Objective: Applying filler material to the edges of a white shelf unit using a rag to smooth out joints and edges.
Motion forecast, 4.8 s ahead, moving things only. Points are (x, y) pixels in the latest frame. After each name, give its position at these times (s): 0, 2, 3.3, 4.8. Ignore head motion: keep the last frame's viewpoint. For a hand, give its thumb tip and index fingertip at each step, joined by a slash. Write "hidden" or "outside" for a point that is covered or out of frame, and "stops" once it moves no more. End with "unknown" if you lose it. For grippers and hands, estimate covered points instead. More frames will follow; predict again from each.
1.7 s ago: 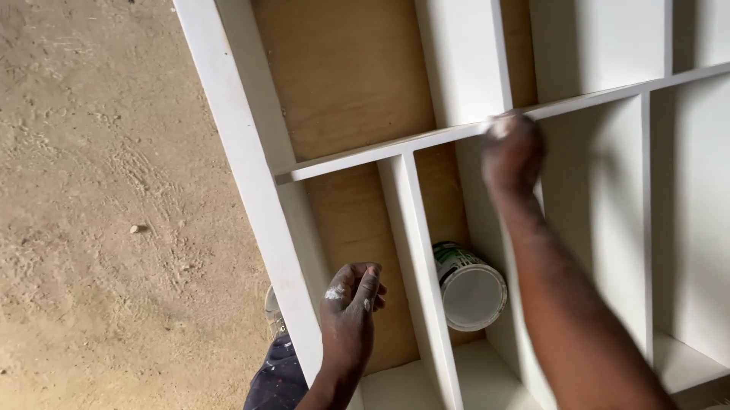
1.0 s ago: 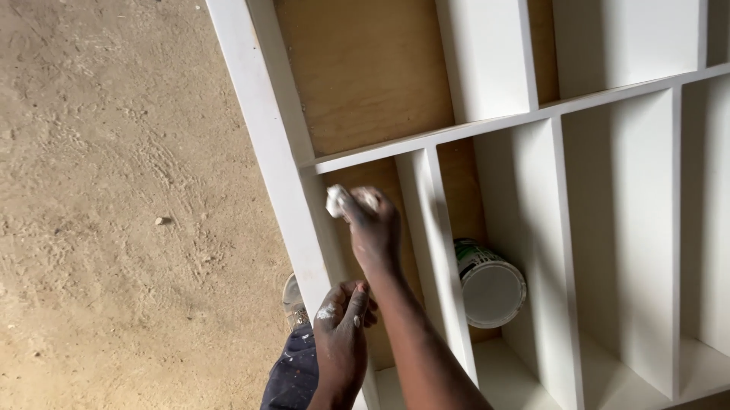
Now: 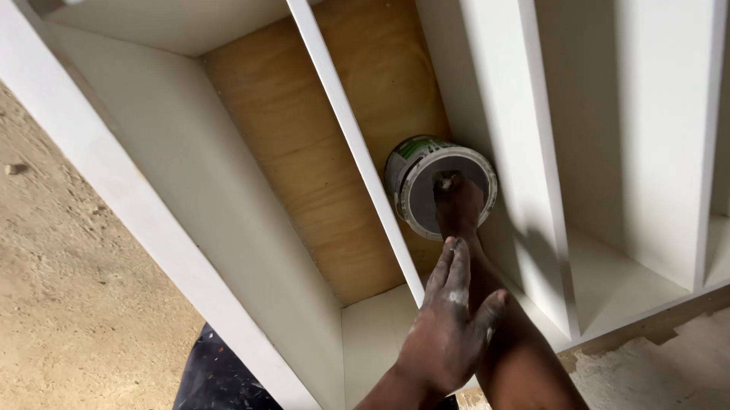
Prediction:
small white filler-soaked rag: (445, 181) (437, 231) (516, 390) (435, 126)
left hand: (499, 296)/(458, 245) (438, 337)/(449, 335) outside (379, 308)/(380, 283)
right hand: (454, 188)/(448, 185) (444, 212)/(444, 220) (540, 392)/(505, 364) (441, 129)/(428, 110)

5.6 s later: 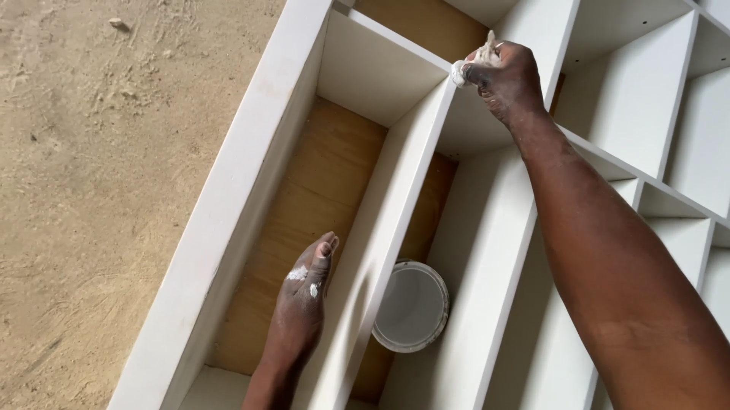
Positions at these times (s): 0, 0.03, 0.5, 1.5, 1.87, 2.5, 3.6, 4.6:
small white filler-soaked rag: (471, 66) (468, 63) (413, 235) (419, 203) (468, 61) (389, 259) (398, 287) (393, 314)
left hand: (322, 248)/(334, 235) (322, 247)/(334, 234) (332, 237)/(346, 227) (333, 244)/(349, 234) (345, 251)/(359, 240) (300, 293)/(320, 273) outside/(410, 401) outside/(397, 405)
right hand: (467, 76)/(468, 73) (465, 76)/(464, 73) (404, 236)/(409, 237) (413, 211)/(402, 216) (460, 62)/(468, 62) (377, 271)/(383, 265) (389, 293)/(394, 294) (407, 314)/(400, 309)

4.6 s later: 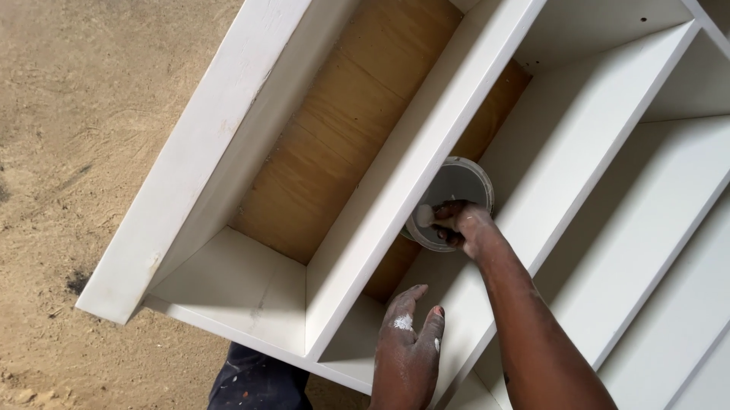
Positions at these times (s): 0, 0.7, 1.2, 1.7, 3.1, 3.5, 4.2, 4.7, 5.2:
small white filler-soaked rag: (428, 216) (431, 216) (430, 219) (433, 222) (376, 284) (326, 363) outside (506, 92) (350, 347)
left hand: (435, 312)/(427, 286) (434, 320)/(429, 295) (433, 321)/(430, 296) (433, 322)/(431, 299) (183, 322)/(199, 299) (212, 305)/(231, 284) (321, 217)/(336, 209) (278, 270)/(290, 255) outside
right hand: (442, 219)/(437, 213) (430, 215)/(432, 217) (434, 216)/(448, 196) (448, 215)/(447, 212) (371, 285)/(369, 286) (338, 369)/(325, 346) outside (501, 94)/(505, 97) (344, 348)/(354, 347)

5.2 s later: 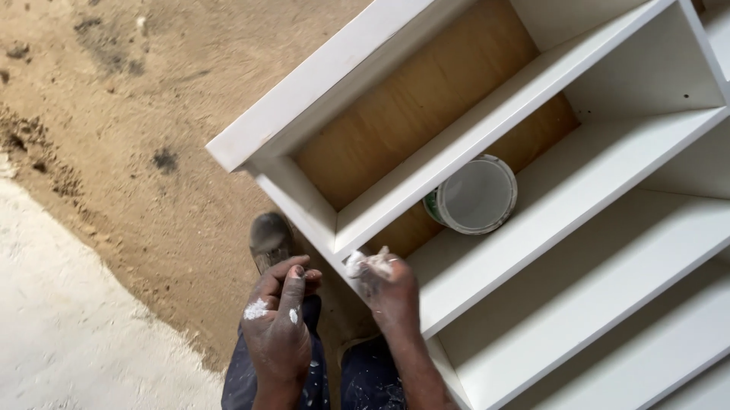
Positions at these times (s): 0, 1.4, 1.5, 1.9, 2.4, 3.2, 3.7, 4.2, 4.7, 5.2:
small white filler-soaked rag: (365, 264) (312, 249) (337, 277) (414, 360) (388, 330) (425, 299) (287, 187) (294, 204) (406, 286) (497, 254)
left hand: (294, 271)/(306, 260) (220, 276)/(241, 268) (247, 290)/(265, 281) (345, 337)/(358, 331) (361, 340)/(372, 331) (355, 310)/(368, 303) (216, 280)/(239, 274) (191, 276)/(214, 270) (311, 317)/(328, 313) (438, 324)/(447, 320)
right hand: (361, 262)/(368, 266) (305, 252)/(315, 252) (328, 281)/(339, 281) (405, 361)/(418, 362) (396, 332)/(398, 329) (419, 308)/(424, 292) (278, 195)/(290, 186) (285, 209)/(300, 212) (410, 292)/(417, 287) (501, 257)/(495, 247)

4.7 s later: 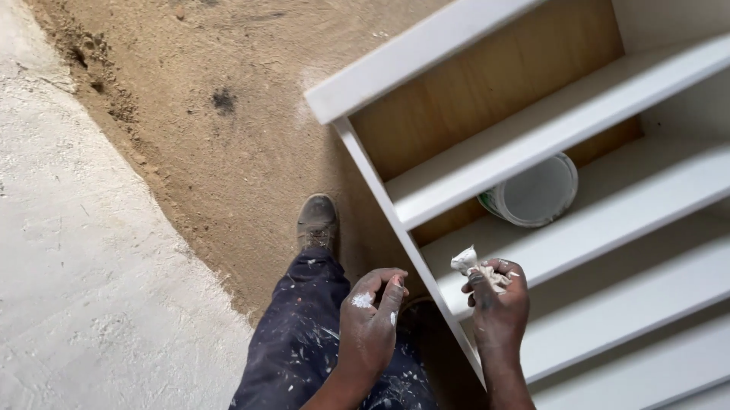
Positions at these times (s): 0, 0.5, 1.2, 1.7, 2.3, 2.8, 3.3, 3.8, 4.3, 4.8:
small white filler-soaked rag: (472, 265) (562, 250) (531, 205) (516, 184) (506, 199) (515, 200) (513, 195) (515, 203) (514, 191) (521, 192)
left hand: (397, 279)/(408, 278) (509, 306)/(513, 303) (508, 241)/(511, 238) (500, 236)/(503, 235) (499, 245)/(505, 244) stops
right hand: (475, 271)/(483, 268) (567, 254)/(561, 243) (521, 174)/(515, 179) (521, 187)/(521, 182) (508, 205)/(512, 198) (512, 197)/(524, 192) (522, 201)/(518, 196) (531, 203)/(529, 200) (521, 210)/(517, 195) (516, 193)/(514, 193)

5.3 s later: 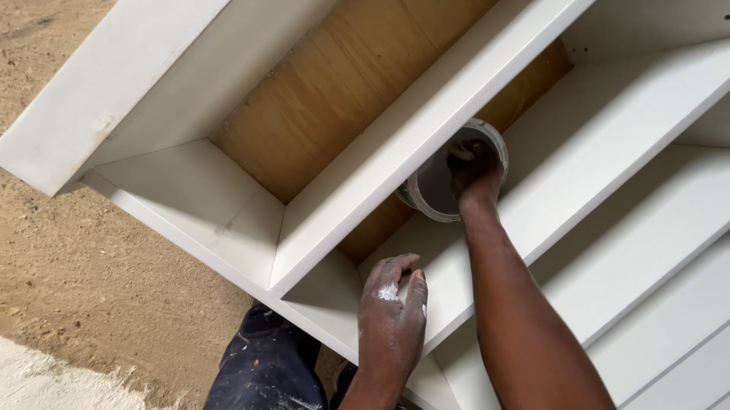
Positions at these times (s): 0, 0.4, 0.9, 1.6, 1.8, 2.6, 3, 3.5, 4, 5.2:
small white filler-soaked rag: (461, 153) hidden hidden (431, 192) (433, 188) (424, 198) (449, 250) (455, 366) (428, 385) (400, 369)
left hand: (414, 279)/(420, 261) (411, 272)/(418, 257) (410, 271)/(418, 258) (412, 279)/(422, 270) (413, 282)/(422, 271) (409, 288)/(421, 279) (374, 321)/(383, 303) outside outside outside
right hand: (458, 153)/(457, 155) (444, 156)/(441, 164) (440, 167)/(442, 169) (448, 186)/(442, 184) (442, 176)/(442, 182) (456, 206)/(452, 209) (453, 226)/(443, 237) (467, 380)/(456, 358) (419, 395)/(429, 371) (409, 375)/(412, 377)

